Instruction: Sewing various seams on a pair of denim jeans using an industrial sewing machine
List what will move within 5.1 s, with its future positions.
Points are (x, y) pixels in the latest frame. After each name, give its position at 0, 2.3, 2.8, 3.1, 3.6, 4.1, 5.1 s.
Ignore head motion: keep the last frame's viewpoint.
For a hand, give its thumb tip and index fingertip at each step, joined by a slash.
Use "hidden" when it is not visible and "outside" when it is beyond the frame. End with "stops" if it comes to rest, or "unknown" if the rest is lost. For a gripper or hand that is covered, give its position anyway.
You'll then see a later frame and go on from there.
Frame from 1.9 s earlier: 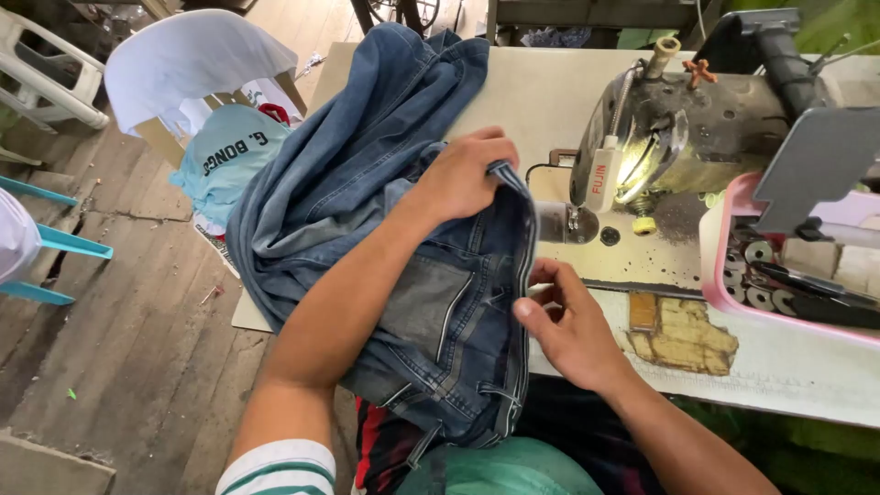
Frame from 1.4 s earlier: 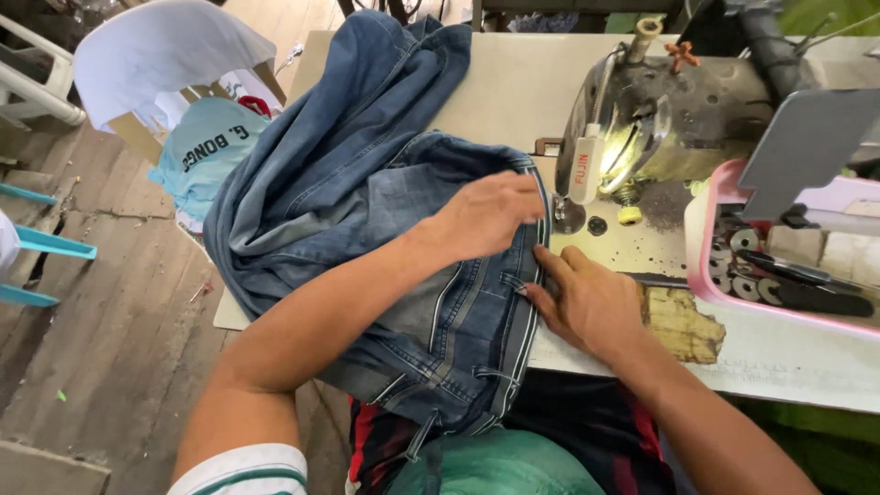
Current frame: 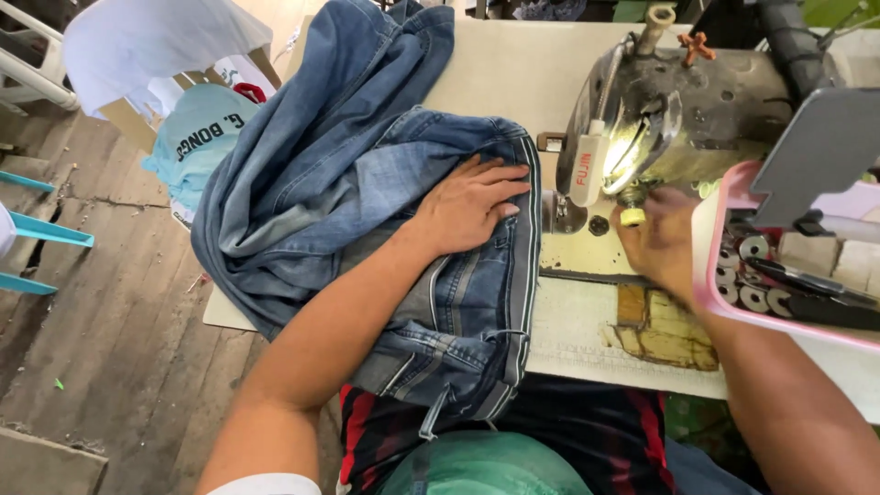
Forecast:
blue denim jeans: (364, 206) (368, 204) (365, 207) (365, 207) (365, 206) (363, 209) (394, 200)
left hand: (518, 207)/(529, 187) (531, 233)/(539, 199) (527, 234)/(534, 199) (528, 235)/(538, 199) (526, 228)/(538, 198) (522, 234)/(536, 203) (555, 246)/(550, 164)

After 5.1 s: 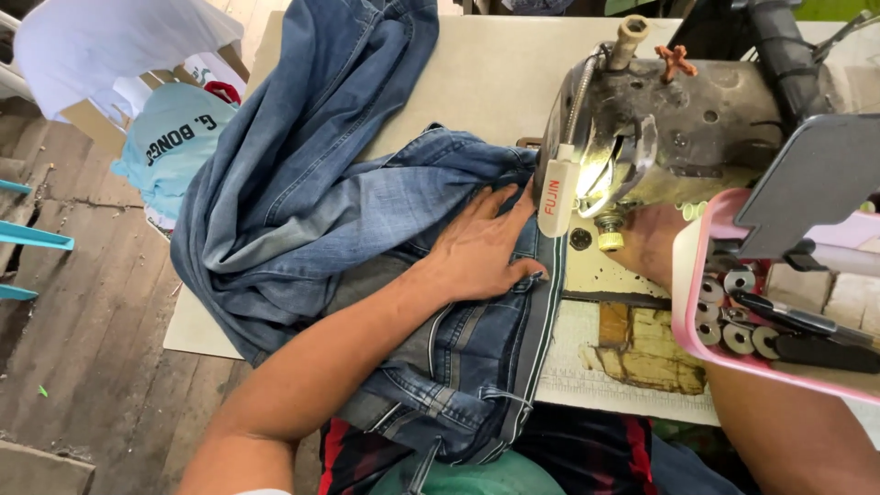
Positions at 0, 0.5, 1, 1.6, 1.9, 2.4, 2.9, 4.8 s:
blue denim jeans: (366, 223) (367, 229) (369, 239) (350, 244) (358, 237) (371, 247) (366, 242) (367, 228)
left hand: (539, 269)/(533, 182) (541, 271)/(529, 184) (550, 344)/(548, 296) (452, 302)/(463, 240) (457, 297)/(475, 231) (550, 455)/(553, 412) (513, 299)/(508, 292) (526, 288)/(536, 271)
right hand: (607, 239)/(638, 234) (600, 241)/(642, 240) (600, 223)/(615, 225) (588, 228)/(603, 221) (592, 228)/(611, 228) (564, 250)/(567, 224) (582, 254)/(594, 238) unknown

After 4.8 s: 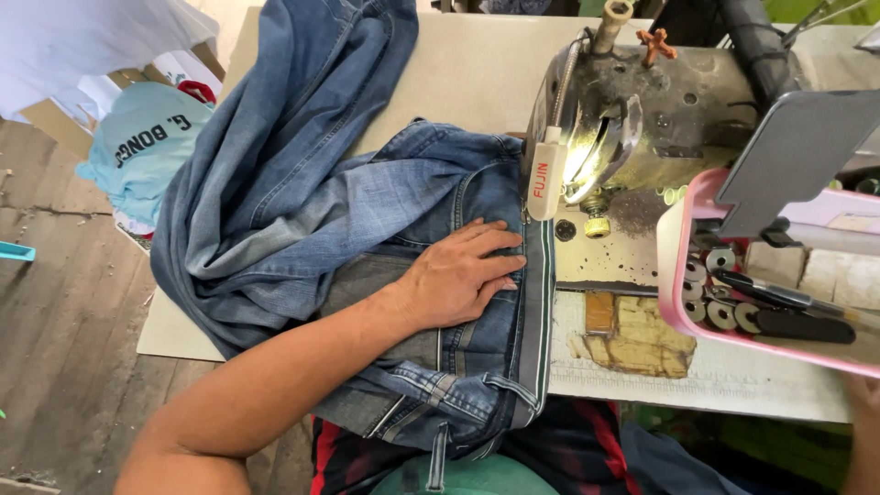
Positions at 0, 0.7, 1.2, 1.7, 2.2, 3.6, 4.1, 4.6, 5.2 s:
blue denim jeans: (352, 223) (348, 224) (350, 230) (348, 227) (348, 226) (361, 245) (356, 249) stops
left hand: (513, 279)/(522, 262) (512, 269)/(523, 252) (509, 266)/(516, 254) (511, 264)/(518, 253) (510, 266)/(515, 257) (504, 422)/(522, 406) (477, 385)/(491, 359) (520, 440)/(534, 418) (493, 379)/(511, 359)

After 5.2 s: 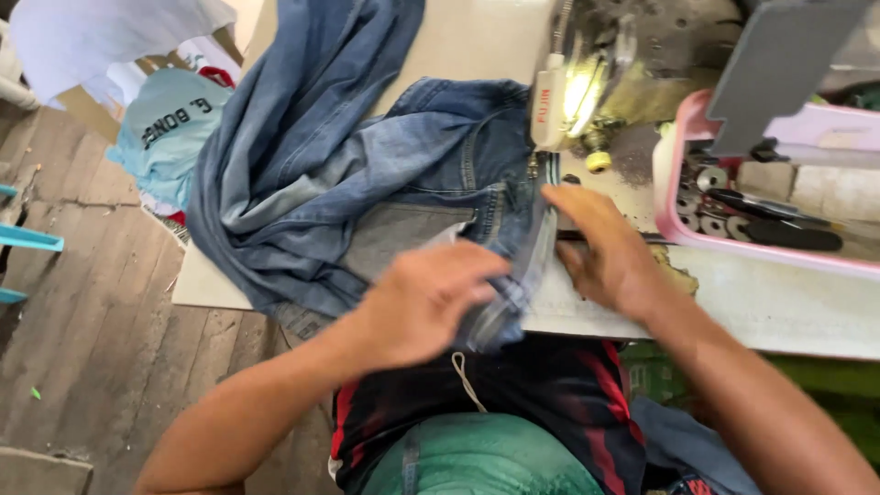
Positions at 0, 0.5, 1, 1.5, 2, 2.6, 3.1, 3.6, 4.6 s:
blue denim jeans: (369, 179) (375, 180) (367, 179) (369, 179) (369, 182) (366, 172) (367, 163) (368, 151) (367, 152)
left hand: (494, 287)/(510, 272) (516, 316)/(540, 297) (525, 343)/(541, 330) (548, 315)/(537, 305) (522, 222)/(521, 211) (489, 207)/(524, 201) (485, 188)/(523, 184) (494, 171)/(514, 176) (516, 209)/(516, 198)
right hand: (555, 245)/(543, 196) (540, 238)/(529, 215) (536, 290)/(520, 281) (541, 322)/(529, 290) (551, 306)/(523, 287) (544, 292)/(521, 280) (528, 274)/(517, 255) (523, 261)/(511, 243) (524, 257)/(521, 238)

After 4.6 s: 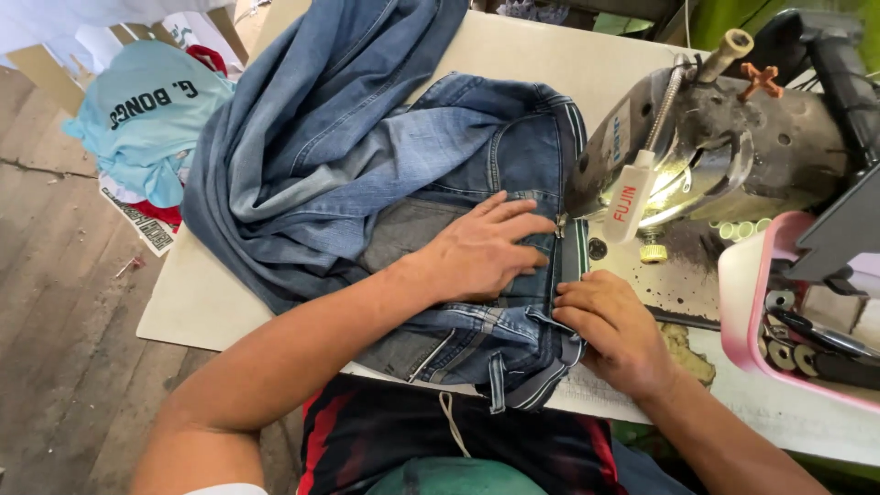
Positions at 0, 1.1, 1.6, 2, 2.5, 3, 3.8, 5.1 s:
blue denim jeans: (385, 190) (389, 184) (388, 183) (385, 183) (387, 182) (388, 182) (388, 181) (390, 164)
left hand: (538, 270)/(539, 256) (549, 266)/(547, 273) (548, 270)/(539, 277) (540, 275)/(527, 282) (536, 274)/(537, 277) (538, 263)/(543, 241) (537, 255)/(551, 243) (535, 307)/(516, 257)
right hand: (549, 331)/(549, 310) (567, 310)/(566, 307) (563, 313)/(570, 314) (559, 310)/(553, 301) (551, 310)/(551, 297) (552, 302)/(548, 296) (563, 292)/(553, 284) (575, 287)/(587, 273)

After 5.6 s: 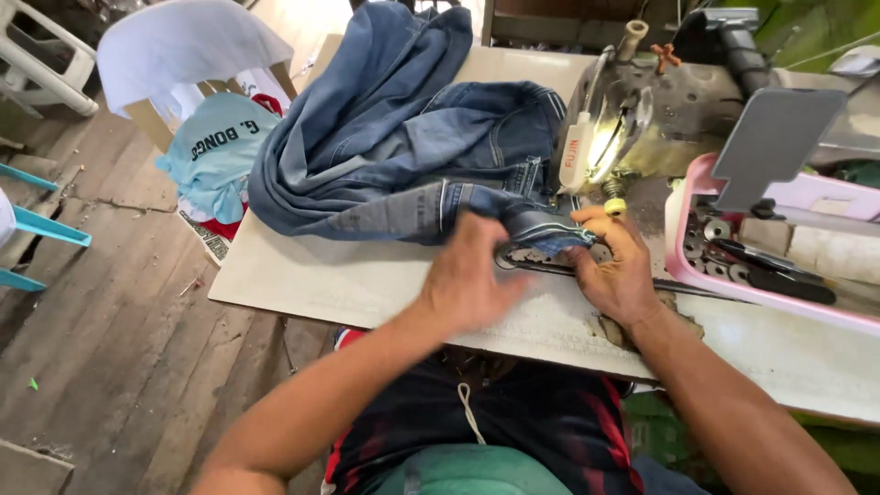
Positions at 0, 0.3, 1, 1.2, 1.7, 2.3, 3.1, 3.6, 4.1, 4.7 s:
blue denim jeans: (410, 148) (418, 130) (412, 229) (409, 223) (400, 219) stops
left hand: (531, 275)/(504, 234) (499, 191)/(505, 169) (533, 437)/(529, 434) (567, 382)/(605, 373) (500, 303)/(503, 293) (525, 276)/(516, 276) (527, 286)/(523, 287) (537, 303)/(528, 296) (540, 288)/(536, 290) (532, 289)/(527, 293)
right hand: (562, 235)/(581, 233) (575, 224)/(584, 224) (552, 364)/(536, 340) (563, 371)/(550, 341) (548, 356)/(543, 352) (550, 359)/(550, 355) (570, 304)/(549, 290) (569, 290)/(554, 282) (574, 275)/(559, 274) (554, 277)/(547, 275)

